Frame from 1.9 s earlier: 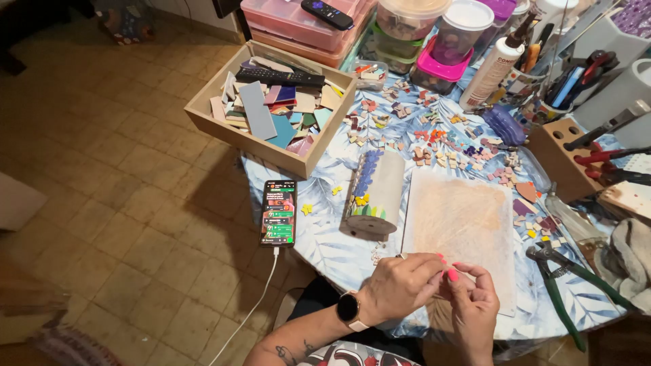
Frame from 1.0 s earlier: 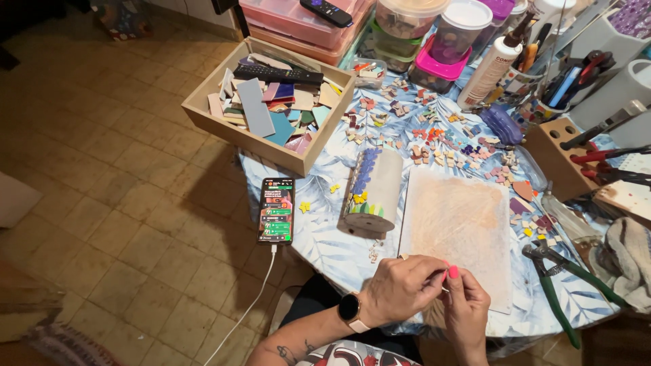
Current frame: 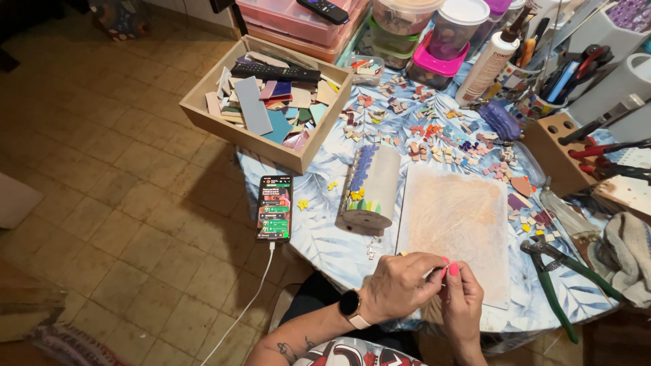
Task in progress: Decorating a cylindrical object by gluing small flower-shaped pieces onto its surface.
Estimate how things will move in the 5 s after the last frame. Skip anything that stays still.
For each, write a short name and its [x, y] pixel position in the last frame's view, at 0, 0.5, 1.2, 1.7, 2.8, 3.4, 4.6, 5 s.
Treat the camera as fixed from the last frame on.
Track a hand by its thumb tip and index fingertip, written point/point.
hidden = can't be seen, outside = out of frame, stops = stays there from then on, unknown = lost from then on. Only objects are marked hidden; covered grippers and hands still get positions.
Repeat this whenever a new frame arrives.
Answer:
tiny pale mosaic tile piece: [448, 265] [448, 265] [450, 226] [445, 224] [438, 227] [433, 231] [439, 236] hidden
left hand: [441, 271]/[444, 265] [443, 271]/[447, 263] [444, 238]/[450, 222] [439, 233]/[448, 221] [432, 235]/[437, 223] [428, 237]/[434, 225] [431, 246]/[441, 239] [433, 271]/[430, 240]
right hand: [453, 267]/[442, 281] [452, 268]/[440, 276] [458, 225]/[442, 233] [452, 225]/[439, 235] [445, 229]/[428, 235] [439, 236]/[422, 235] [444, 240]/[430, 248] [448, 220]/[439, 231]

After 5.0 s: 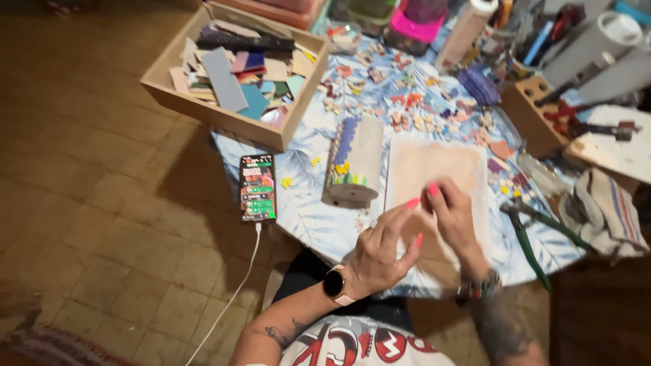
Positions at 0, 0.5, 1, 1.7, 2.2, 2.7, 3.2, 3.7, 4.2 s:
left hand: [421, 235]/[418, 205] [416, 286]/[418, 256] [416, 282]/[414, 250] [407, 286]/[399, 248] [406, 290]/[400, 249] [410, 281]/[405, 243] [407, 238]/[414, 220] [406, 237]/[412, 224] [406, 236]/[412, 227]
right hand: [433, 185]/[424, 197] [397, 162]/[404, 160] [422, 207]/[426, 205] [398, 233]/[405, 229] [386, 209]/[394, 211] [442, 239]/[443, 230] [414, 224]/[410, 238] stops

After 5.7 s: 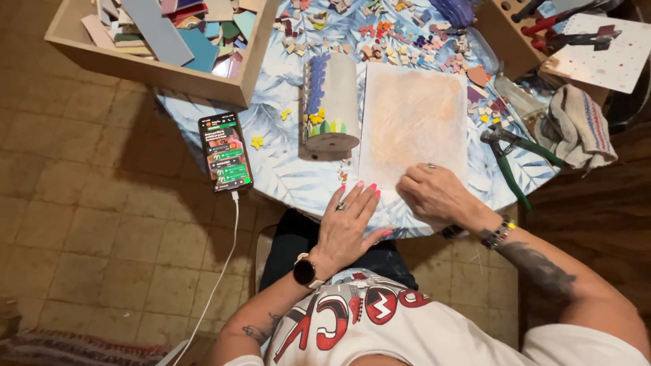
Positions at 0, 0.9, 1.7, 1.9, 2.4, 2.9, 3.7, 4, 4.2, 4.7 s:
tiny pale mosaic tile piece: hidden hidden hidden [400, 176] [398, 178] [398, 179] hidden hidden hidden [390, 187]
left hand: [391, 231]/[379, 196] [392, 236]/[379, 196] [395, 202]/[396, 171] [394, 199]/[399, 172] [394, 196]/[400, 175] [393, 191]/[399, 178] [391, 228]/[378, 193] [395, 222]/[383, 188] [393, 201]/[395, 174] [387, 201]/[390, 183]
right hand: [398, 190]/[405, 190] [371, 168]/[378, 167] [406, 179]/[405, 194] [402, 179]/[399, 193] [400, 178]/[395, 192] [400, 177]/[394, 190] [381, 183]/[389, 181] [433, 185]/[438, 180] [403, 186]/[400, 197] [393, 184]/[384, 196]

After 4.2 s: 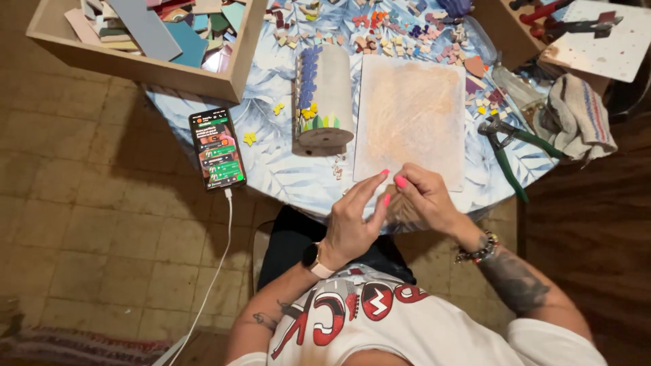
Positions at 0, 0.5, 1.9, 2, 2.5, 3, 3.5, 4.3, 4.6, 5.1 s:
left hand: [387, 198]/[389, 170] [382, 197]/[384, 179] [381, 196]/[384, 177] [382, 195]/[385, 177] [379, 199]/[378, 177] [388, 225]/[372, 191] stops
right hand: [398, 182]/[395, 192] [388, 180]/[378, 192] [390, 179]/[381, 191] [390, 177]/[379, 190] [388, 178]/[380, 193] [361, 159]/[369, 158] [386, 184]/[388, 181] [353, 159]/[361, 160] [384, 187]/[387, 185] [383, 183]/[388, 183]

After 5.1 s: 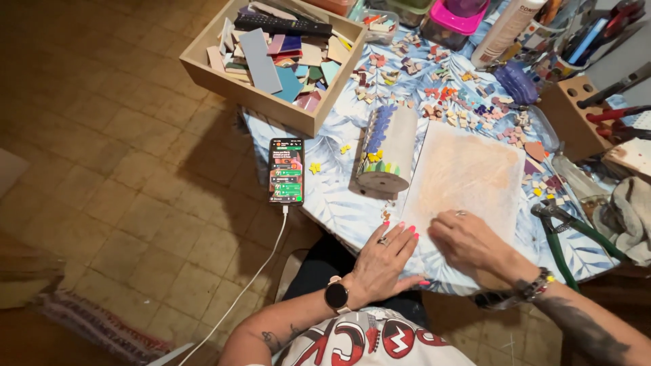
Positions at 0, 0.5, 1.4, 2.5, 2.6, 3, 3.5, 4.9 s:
left hand: [428, 280]/[415, 237] [433, 240]/[432, 212] [429, 224]/[435, 209] [425, 225]/[430, 215] [425, 225]/[431, 216] [424, 227]/[430, 215] [426, 272]/[420, 237] [420, 243]/[424, 221]
right hand: [430, 234]/[434, 237] [443, 214]/[434, 231] [437, 213]/[425, 227] [431, 213]/[421, 225] [431, 214]/[420, 229] [434, 215]/[422, 229] [412, 194]/[421, 197] [436, 227]/[436, 236]

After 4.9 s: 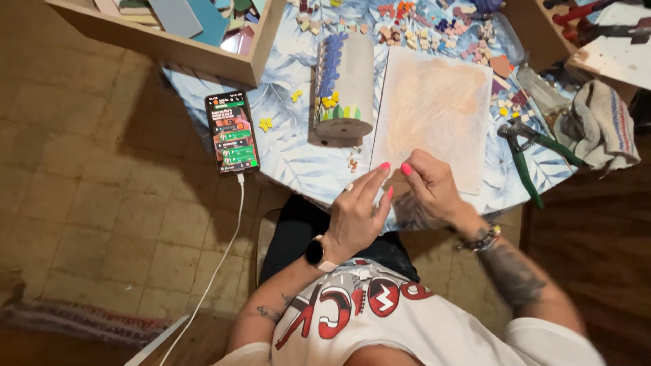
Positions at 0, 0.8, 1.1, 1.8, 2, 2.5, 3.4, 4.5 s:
left hand: [391, 192]/[392, 168] [398, 179]/[403, 164] [399, 179]/[402, 162] [397, 183]/[403, 166] [399, 184]/[404, 167] [396, 186]/[404, 173] [397, 188]/[407, 176] [396, 226]/[386, 185]
right hand: [405, 170]/[406, 179] [407, 166]/[396, 175] [410, 173]/[395, 176] [415, 182]/[392, 181] [414, 180]/[393, 182] [402, 178]/[394, 191] [406, 182]/[396, 191] [397, 179]/[404, 177]

